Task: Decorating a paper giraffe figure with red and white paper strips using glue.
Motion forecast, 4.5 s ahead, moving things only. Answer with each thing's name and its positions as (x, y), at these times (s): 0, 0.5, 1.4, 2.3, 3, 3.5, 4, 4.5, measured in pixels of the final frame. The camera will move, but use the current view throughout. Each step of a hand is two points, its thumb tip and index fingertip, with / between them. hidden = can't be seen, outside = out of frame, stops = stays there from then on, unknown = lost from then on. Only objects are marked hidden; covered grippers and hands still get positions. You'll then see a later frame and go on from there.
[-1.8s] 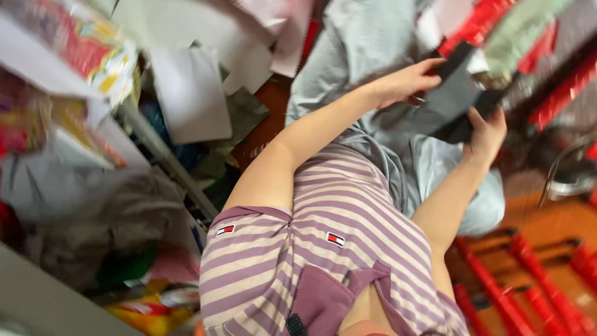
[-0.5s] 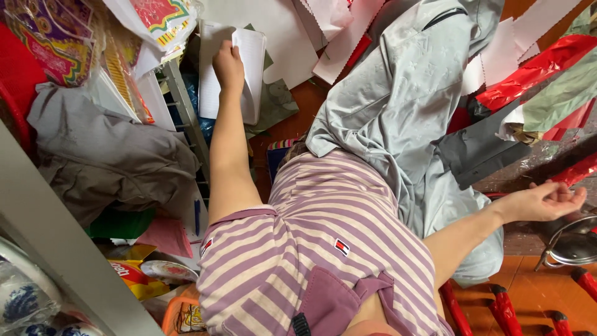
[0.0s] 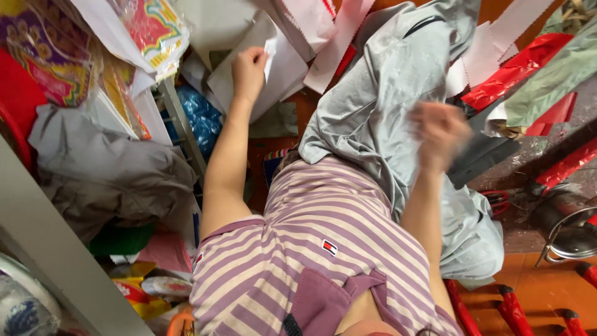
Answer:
white paper sheet: (261, 67) (245, 44) (163, 25) (216, 42) stops
white paper sheet: hidden hidden (241, 85) (374, 88) (461, 129) (490, 153) (425, 268) (419, 261)
white paper sheet: hidden hidden hidden hidden hidden (448, 116) (434, 120) (415, 122)
left hand: (267, 53)/(265, 52) (277, 44)/(277, 35) outside (391, 26)/(383, 26) (447, 91)/(439, 97) (447, 106)/(447, 101) (426, 98)/(432, 102) (400, 119)/(402, 114)
right hand: (429, 110)/(425, 103) (286, 39)/(292, 43) (279, 48)/(273, 46) (388, 109)/(384, 93) (477, 135)/(475, 131) (494, 161)/(491, 157) (422, 282)/(435, 293) (432, 150)/(434, 140)

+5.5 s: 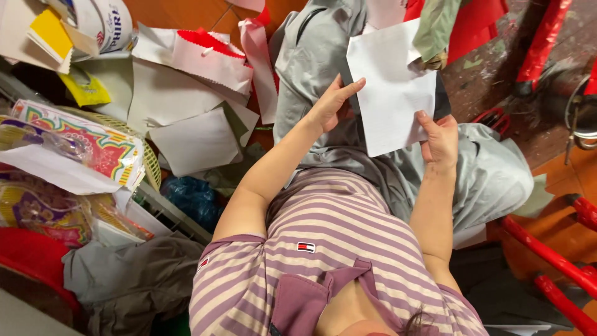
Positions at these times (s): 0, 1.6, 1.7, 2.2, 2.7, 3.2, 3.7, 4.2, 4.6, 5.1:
black paper sheet: (441, 98) (411, 64) (410, 61) (427, 73) (429, 68) (438, 83) (437, 89) (451, 102) (449, 91) (434, 105)
white paper sheet: (392, 89) (516, 61) (515, 58) (489, 64) (470, 48) (487, 71) (501, 88) (512, 99) (516, 83) hidden
paper-covered bamboo giraffe figure: (437, 26) (437, 26) (437, 26) (437, 26) (437, 26) outside outside (448, 3) (447, 12) (446, 7)
left hand: (363, 81)/(362, 72) (391, 71)/(399, 55) (392, 65)/(399, 50) (397, 47)/(405, 39) (410, 42)/(416, 32) (424, 41)/(426, 24) (418, 48)/(416, 27) (419, 61)/(420, 47) (414, 59)/(416, 43) (407, 60)/(412, 53)
right hand: (420, 113)/(427, 104) (424, 68)/(433, 60) (425, 62)/(434, 57) (434, 52)/(437, 47) (422, 32)/(429, 42) (424, 27)/(423, 44) (455, 83)/(451, 80) (425, 77)/(424, 65) (434, 55)/(492, 55) (402, 26)/outside

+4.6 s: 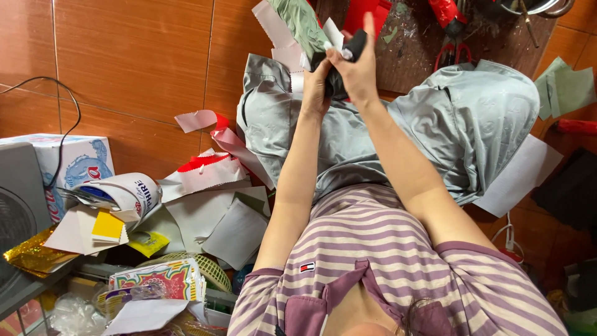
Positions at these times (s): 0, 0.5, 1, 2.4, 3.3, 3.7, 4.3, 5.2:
black paper sheet: (338, 67) (338, 85) (330, 84) (322, 59) (373, 55) stops
white paper sheet: (334, 39) hidden hidden (334, 24) (382, 29) stops
red and white serrated paper strip: (209, 173) (209, 173) (209, 173) (209, 173) (209, 173) (209, 173) (209, 173) (218, 145)
paper-covered bamboo giraffe figure: (301, 22) (302, 18) (295, 23) outside outside outside stops
left hand: (329, 58)/(326, 46) (323, 63)/(331, 53) (326, 65)/(324, 56) (259, 27)/(277, 25) (259, 94)/(252, 90) (234, 163)/(228, 164) (254, 92)/(231, 95) (193, 152)/(184, 150)
right hand: (330, 48)/(374, 9) (297, 49)/outside (299, 17)/(298, 5) (295, 82)/(299, 46) (330, 130)/(324, 116) (348, 144)/(339, 140) (543, 193)/(555, 213) (307, 141)/(298, 130)

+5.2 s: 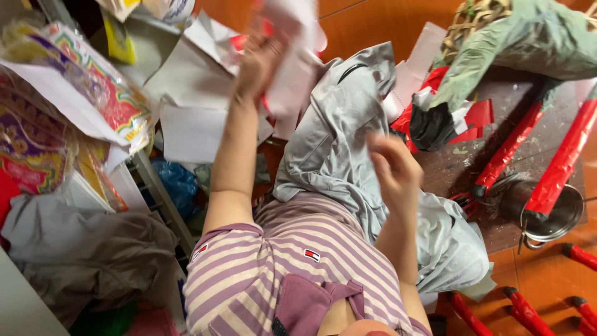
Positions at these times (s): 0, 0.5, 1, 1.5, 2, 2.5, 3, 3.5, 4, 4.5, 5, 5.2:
red and white serrated paper strip: (289, 51) (368, 125) (359, 279) (432, 280) (495, 288) (519, 233) (526, 248) (534, 268) (514, 199) (490, 192) (499, 190) (494, 188)
left hand: (261, 21)/(255, 6) (342, 55)/(335, 6) (397, 218)/(401, 221) (389, 216)/(405, 201) (378, 218)/(381, 217) (390, 212)/(389, 213) (381, 208)/(381, 212) (389, 169)/(388, 167) (391, 133)/(405, 140) (413, 144)/(412, 146) (404, 132)/(405, 138) (404, 131)/(405, 138)
right hand: (373, 156)/(377, 141) (350, 202)/(348, 198) outside/(381, 335) (409, 241)/(416, 243) (480, 264)/(481, 260) (525, 210)/(524, 211) (529, 238)/(531, 226) (479, 200)/(500, 186) (423, 169)/(425, 150) (439, 182)/(415, 182) (458, 170)/(459, 172) (457, 172)/(457, 173)

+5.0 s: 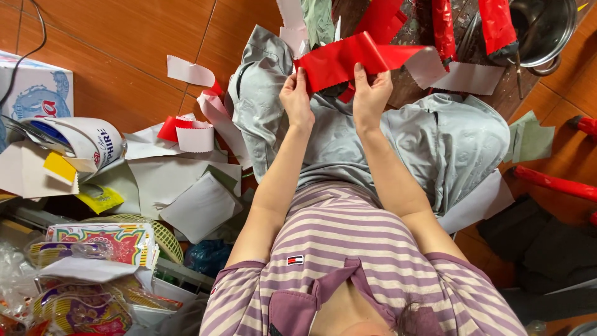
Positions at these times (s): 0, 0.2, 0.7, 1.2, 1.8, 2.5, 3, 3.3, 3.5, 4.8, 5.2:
black paper sheet: (318, 75) (318, 75) (318, 75) hidden hidden (333, 92) (335, 95) hidden hidden (334, 98) (339, 100)
red and white serrated paper strip: (382, 58) (382, 59) (383, 64) (384, 63) (388, 55) (394, 78) (391, 82) (318, 67) (323, 45) (326, 71) (329, 72)
paper-covered bamboo giraffe figure: (317, 19) (317, 19) (317, 19) (325, 32) (326, 32) (325, 42) (329, 36) (320, 31) (316, 27) (321, 38) (325, 34)
left hand: (298, 70)/(306, 73) (301, 67)/(309, 71) (311, 71)/(308, 61) (340, 73)/(330, 55) (340, 68)/(328, 55) (305, 59)/(333, 66) (314, 80)/(275, 59) (299, 17)/(283, 4) (357, 32)/(361, 20) (336, 67)/(325, 46) (342, 76)/(300, 39)
right hand: (358, 63)/(364, 61) (359, 65)/(364, 62) (360, 68)/(365, 62) (362, 67)/(365, 64) (345, 72)/(356, 55) (313, 59)/(314, 54) (319, 58)/(321, 53) (305, 81)/(328, 36) (314, 74)/(327, 45) (306, 46)/(319, 47) (315, 51)/(313, 51)

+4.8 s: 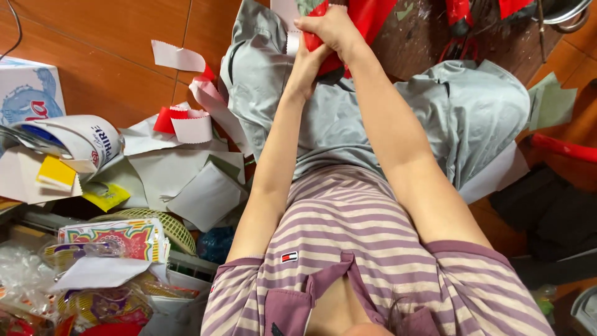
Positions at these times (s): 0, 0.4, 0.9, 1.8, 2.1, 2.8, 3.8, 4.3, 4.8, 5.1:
black paper sheet: (331, 75) (337, 76) (342, 79) (337, 80) (338, 80) (339, 77) (335, 87) (332, 92) stops
red and white serrated paper strip: (322, 45) (325, 45) (252, 12) outside (298, 13) (324, 11) outside (323, 45) (322, 51) (323, 51)
paper-covered bamboo giraffe figure: (311, 7) (316, 2) outside outside outside outside outside outside outside outside
white-backed serrated paper strip: (285, 13) (285, 13) (285, 13) (285, 13) (285, 13) (285, 13) (285, 13) (285, 13) (285, 13) outside
left hand: (332, 39)/(319, 16) (339, 49)/(290, 10) outside (314, 47)/(306, 19) (314, 40)/(313, 20) (314, 22)/(325, 16) (337, 23)/outside (335, 36)/(294, 2) (319, 21)/outside outside
right hand: (297, 17)/(312, 18) (307, 22)/(306, 23) (312, 25)/(313, 11) outside (303, 5)/(302, 6) outside (349, 17)/outside outside/(298, 4) outside outside

